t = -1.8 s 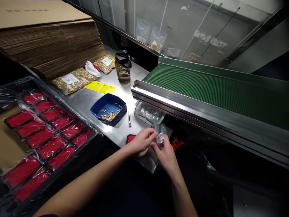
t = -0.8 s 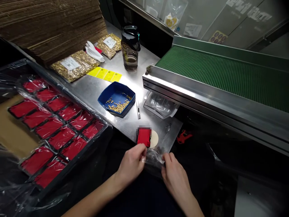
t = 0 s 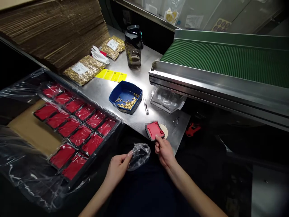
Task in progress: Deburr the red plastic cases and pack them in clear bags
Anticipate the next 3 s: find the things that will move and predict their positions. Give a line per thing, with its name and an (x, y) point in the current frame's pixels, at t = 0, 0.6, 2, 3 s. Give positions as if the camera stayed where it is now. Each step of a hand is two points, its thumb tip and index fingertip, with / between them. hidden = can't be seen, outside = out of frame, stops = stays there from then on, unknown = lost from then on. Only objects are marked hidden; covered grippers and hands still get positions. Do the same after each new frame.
clear plastic bag: (139, 156) (151, 147) (150, 159) (166, 159)
red and black plastic case: (154, 130) (160, 152) (160, 161) (176, 158)
left hand: (132, 152)/(126, 168) (144, 153)/(143, 160) (146, 146)/(140, 145) (149, 149)/(145, 147)
right hand: (156, 133)/(158, 142) (161, 160)/(161, 166) (161, 172)/(160, 169) (184, 167)/(184, 170)

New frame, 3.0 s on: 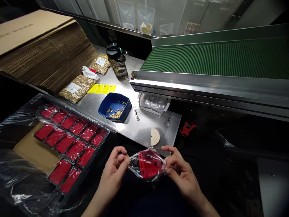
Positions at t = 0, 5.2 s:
left hand: (131, 157)/(128, 155) (128, 118)/(129, 122)
right hand: (164, 171)/(165, 175) (151, 135)/(148, 134)

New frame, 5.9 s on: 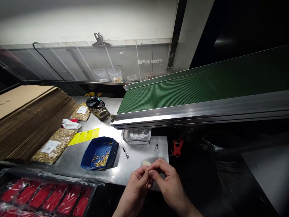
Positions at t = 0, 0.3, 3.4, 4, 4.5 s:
right hand: (150, 170)/(148, 174) (161, 163)/(160, 164) unknown

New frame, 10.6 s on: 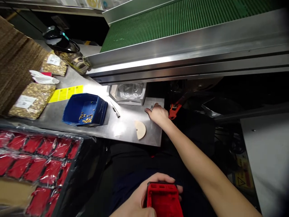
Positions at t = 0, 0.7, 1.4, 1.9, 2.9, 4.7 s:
red and black plastic case: (164, 201) (158, 198) (160, 191) (162, 196) (162, 200) (163, 189)
small metal nail clipper: (151, 108) (156, 118) (158, 179) (159, 181) (161, 183) (165, 181)
left hand: outside/(173, 183) (147, 196)/(167, 172) (169, 211)/(168, 166) outside/(170, 170) (163, 215)/(176, 186) outside/(162, 160)
right hand: (148, 108)/(155, 107) (157, 119)/(158, 119) (163, 190)/(162, 186) (165, 190)/(162, 189) (174, 192)/(165, 185) (165, 187)/(167, 191)

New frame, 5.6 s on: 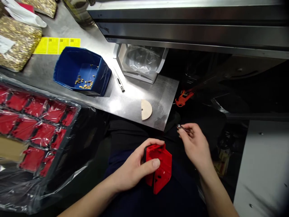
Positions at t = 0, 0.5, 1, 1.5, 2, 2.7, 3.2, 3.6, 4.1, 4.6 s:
red and black plastic case: (158, 167) (150, 162) (159, 146) (166, 156) (162, 157) (159, 158) (161, 164) (163, 162) (163, 159) (165, 165)
small metal nail clipper: (183, 128) (158, 99) stops
left hand: (161, 160)/(164, 145) (156, 150)/(153, 139) (158, 121)/(165, 132) (164, 149)/(171, 140) (150, 131)/(166, 141) (159, 143)/(165, 143) (165, 150)/(169, 149) (168, 158)/(168, 141) (173, 186)/(170, 141) (176, 201)/(175, 147)
right hand: (181, 131)/(182, 130) (164, 108)/(165, 105) (163, 164)/(162, 162) (168, 157)/(169, 169) (163, 157)/(164, 168) (160, 158)/(159, 167) (171, 162)/(169, 169) (173, 167)/(173, 176) (177, 165)/(174, 165) (177, 153)/(174, 178)

